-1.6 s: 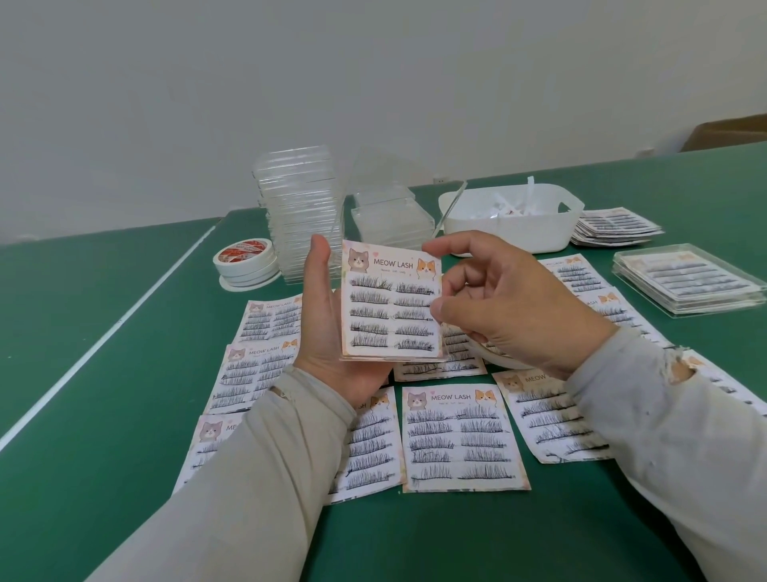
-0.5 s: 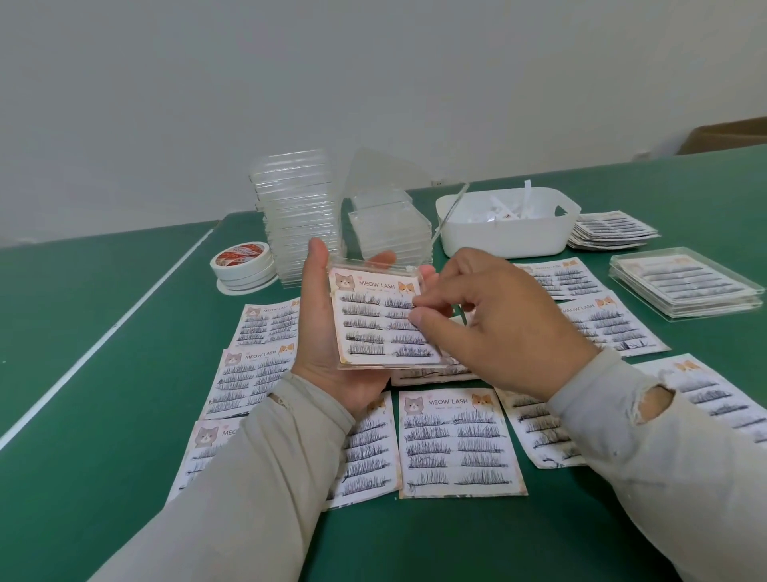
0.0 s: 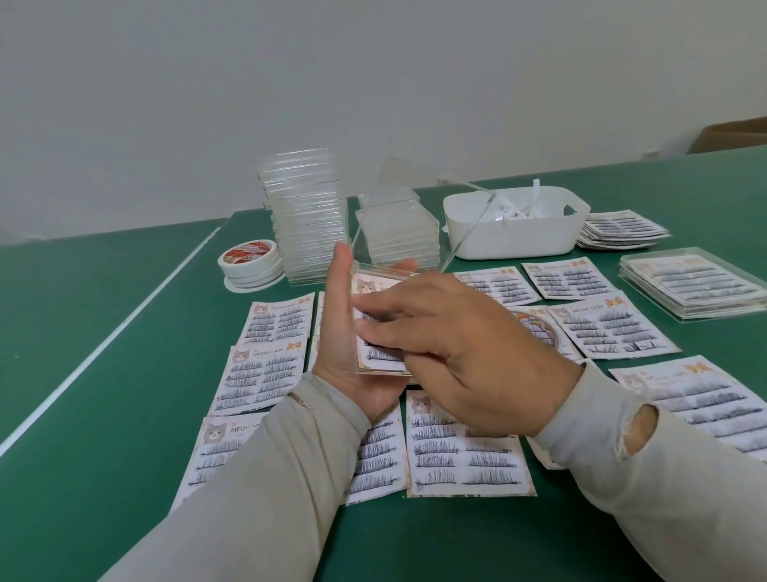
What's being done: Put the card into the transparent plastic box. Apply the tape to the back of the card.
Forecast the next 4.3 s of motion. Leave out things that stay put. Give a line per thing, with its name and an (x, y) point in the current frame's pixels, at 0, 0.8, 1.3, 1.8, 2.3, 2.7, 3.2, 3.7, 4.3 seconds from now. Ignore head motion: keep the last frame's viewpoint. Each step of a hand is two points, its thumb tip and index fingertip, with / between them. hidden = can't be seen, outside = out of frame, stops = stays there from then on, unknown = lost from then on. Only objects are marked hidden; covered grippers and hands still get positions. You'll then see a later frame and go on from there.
eyelash card with cat print: (378, 324) (389, 302) (436, 290) (690, 256) (696, 263) (700, 269) stops
transparent plastic box: (396, 307) (395, 298) (450, 285) (697, 253) (742, 270) stops
eyelash card with white back: (278, 319) (278, 319) (278, 319) (278, 319) (278, 319) (278, 319) (302, 305) (268, 305) hidden
right hand: (407, 344)/(362, 328) (422, 263)/(427, 297) (437, 335)/(452, 290) (658, 275)/(713, 272) (546, 229)/(572, 221) (419, 305)/(431, 323) (444, 296)/(459, 321) (442, 297)/(455, 320) (251, 371)/(238, 344)

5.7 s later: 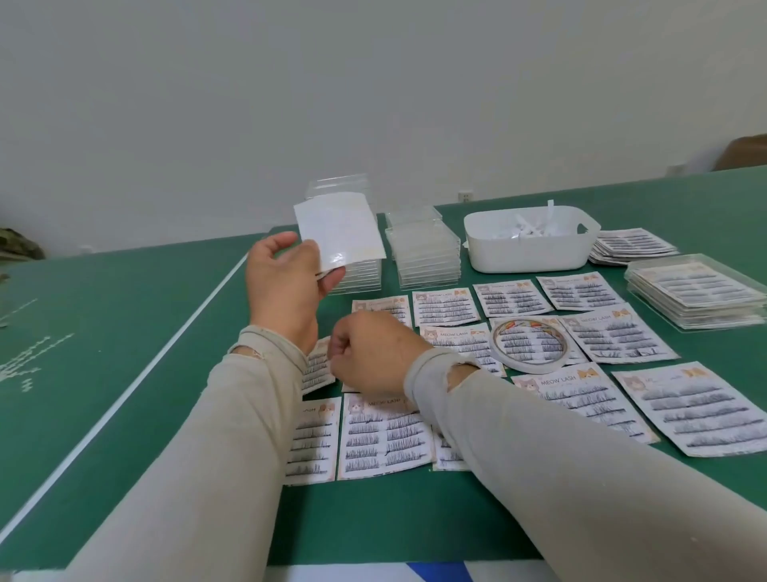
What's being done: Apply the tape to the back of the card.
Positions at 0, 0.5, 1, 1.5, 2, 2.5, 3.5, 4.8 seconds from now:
eyelash card with white back: (339, 229) (447, 275) (464, 310) (428, 276) (409, 275) (452, 289) (460, 279) (474, 312)
thin roll of double-sided tape: (530, 344) (530, 344) (530, 344) (532, 345) (522, 335) (511, 323) (502, 339) (526, 349)
left hand: (312, 250)/(298, 238) (437, 270)/(429, 257) (456, 306)/(456, 280) (416, 273)/(419, 256) (395, 271)/(389, 251) (431, 290)/(462, 283) (463, 287)/(469, 304) (456, 298)/(458, 259)
right hand: (337, 354)/(338, 368) (475, 272)/(488, 299) (491, 290)/(490, 286) (492, 305)/(495, 310) (509, 314)/(511, 314) (517, 285)/(497, 272) (481, 299)/(471, 303) (487, 299)/(489, 306)

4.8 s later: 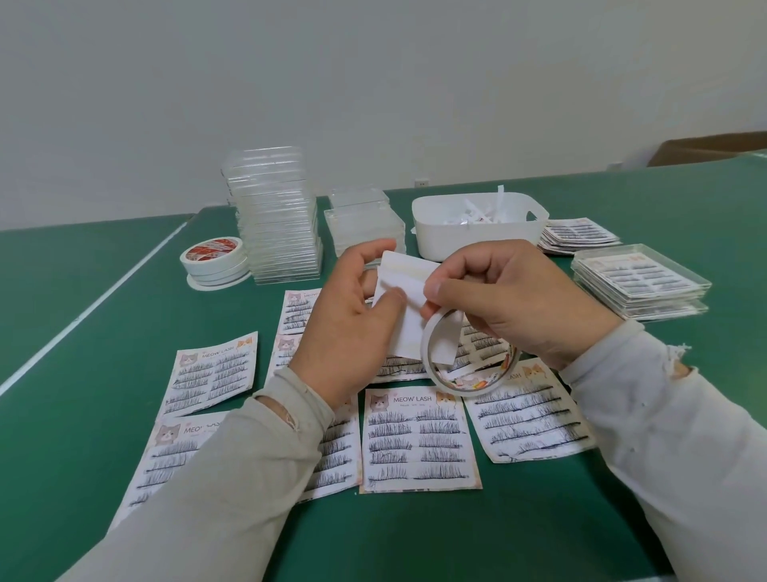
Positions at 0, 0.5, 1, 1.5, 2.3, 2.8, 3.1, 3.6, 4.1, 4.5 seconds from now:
eyelash card with white back: (413, 307) (419, 311) (419, 312) (418, 316) (421, 318) (399, 296) (395, 294) (403, 299) (392, 293) (407, 310)
thin roll of double-sided tape: (470, 350) (478, 347) (480, 347) (488, 350) (488, 347) (488, 337) (494, 331) (498, 326) (480, 317) (470, 320)
left hand: (396, 290)/(397, 244) (391, 283)/(405, 248) (384, 270)/(403, 247) (387, 270)/(407, 253) (403, 275)/(415, 262) (385, 259)/(407, 263) (377, 255)/(401, 253) (392, 258)/(408, 250) (394, 282)/(375, 244) (410, 285)/(410, 271)
right hand: (429, 291)/(430, 300) (435, 284)/(436, 298) (435, 285)/(438, 300) (423, 279)/(449, 304) (424, 278)/(451, 303) (433, 267)/(446, 288) (434, 268)/(455, 288) (443, 264)/(463, 281) (437, 283)/(446, 287) (421, 290)/(431, 296)

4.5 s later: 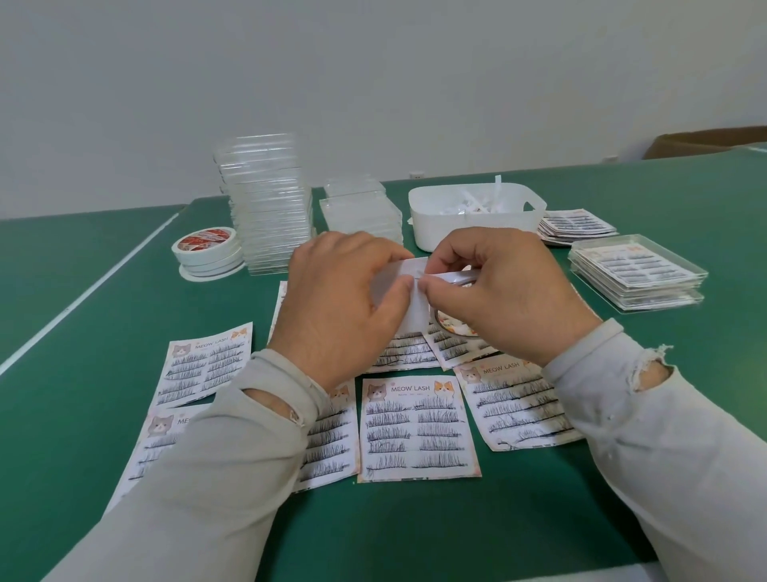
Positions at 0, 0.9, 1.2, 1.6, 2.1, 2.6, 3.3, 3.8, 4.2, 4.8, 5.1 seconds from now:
eyelash card with white back: (405, 298) (388, 308) (409, 296) (420, 260) (420, 255) (415, 246) (417, 248) (406, 245) (425, 243) (430, 245) (432, 244)
thin roll of double-sided tape: (470, 307) (465, 346) (472, 335) (476, 312) (482, 314) (451, 338) (470, 334) (496, 331) (491, 337) stops
left hand: (408, 272)/(408, 258) (395, 259)/(393, 229) (364, 261)/(375, 212) (389, 280)/(407, 262) (386, 278)/(409, 253) (393, 266)/(414, 247) (406, 259)/(415, 271) (391, 271)/(402, 235) (418, 293)/(403, 234) (415, 296)/(416, 238) (416, 295)/(417, 236)
right hand: (420, 278)/(430, 283) (418, 297)/(420, 301) (433, 269)/(441, 279) (453, 249)/(457, 255) (452, 251)/(453, 262) (443, 230)/(427, 272) (454, 259)/(432, 278) (449, 262)/(450, 273) (440, 266)/(448, 280) (426, 283)/(439, 300) (426, 282)/(439, 299)

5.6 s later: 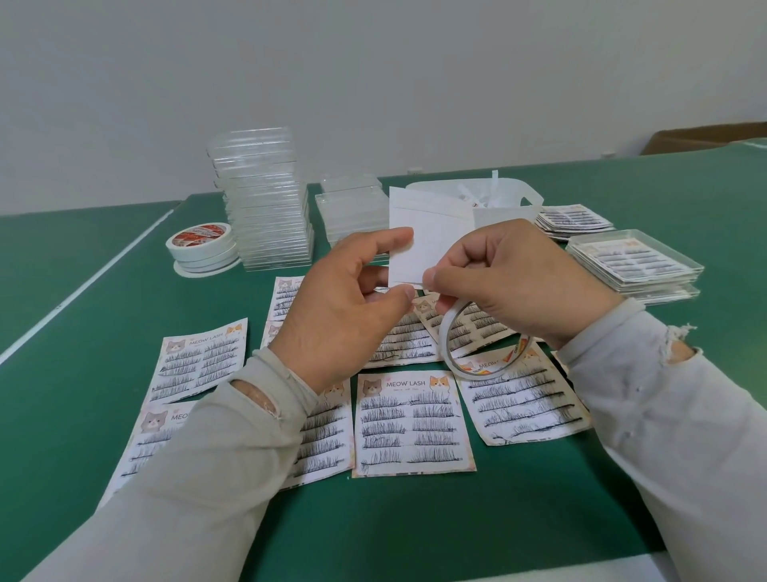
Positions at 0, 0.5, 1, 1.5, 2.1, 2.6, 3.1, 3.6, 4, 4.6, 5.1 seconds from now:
eyelash card with white back: (428, 238) (431, 236) (432, 238) (427, 241) (400, 224) (402, 226) (408, 228) (393, 214) (404, 211) (381, 209) (362, 219)
thin roll of double-sided tape: (484, 334) (486, 334) (486, 337) (484, 338) (481, 318) (497, 314) (492, 317) (481, 315) (476, 310) (461, 335) (446, 285)
left hand: (411, 290)/(414, 231) (417, 291)/(418, 230) (382, 257)/(412, 229) (420, 283)/(425, 243) (393, 262)/(405, 223) (390, 263)/(405, 226) (411, 265)/(406, 238) (393, 252)/(385, 224) (407, 258)/(402, 223) (410, 266)/(413, 237) (389, 253)/(412, 261)
right hand: (422, 274)/(437, 293) (421, 273)/(439, 293) (415, 275)/(438, 293) (427, 278)/(436, 298) (421, 276)/(430, 265) (426, 261)/(453, 275) (418, 265)/(452, 283) (439, 260)/(454, 272) (433, 257)/(446, 267) (413, 271)/(424, 285) (467, 243)/(441, 228)

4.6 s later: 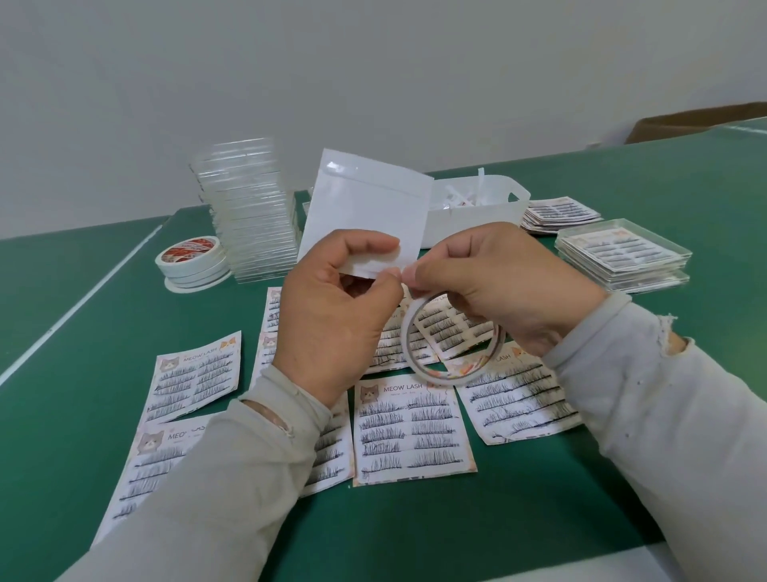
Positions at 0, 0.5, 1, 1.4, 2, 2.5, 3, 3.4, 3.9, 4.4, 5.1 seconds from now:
eyelash card with white back: (366, 215) (348, 226) (348, 214) (341, 209) (359, 225) (360, 225) (369, 259) (376, 259) (401, 269) stops
thin roll of double-sided tape: (453, 336) (436, 286) (427, 286) (434, 281) (449, 323) (445, 326) stops
left hand: (399, 269)/(400, 241) (378, 257)/(401, 265) (381, 253)/(397, 262) (380, 246)/(394, 248) (371, 261)/(289, 193) (333, 254)/(322, 200) (348, 248)/(339, 235) (346, 260)/(346, 235) (357, 255)/(358, 253) (344, 250)/(353, 250) (357, 252)/(356, 232)
right hand: (402, 274)/(414, 288) (454, 243)/(427, 230) (438, 246)/(402, 227) (446, 244)/(408, 206) (417, 284)/(434, 293) (385, 224)/(373, 245) (386, 243)/(386, 264) (394, 240)/(436, 275) (383, 258)/(379, 247) (386, 262)/(378, 252) (392, 260)/(382, 249)

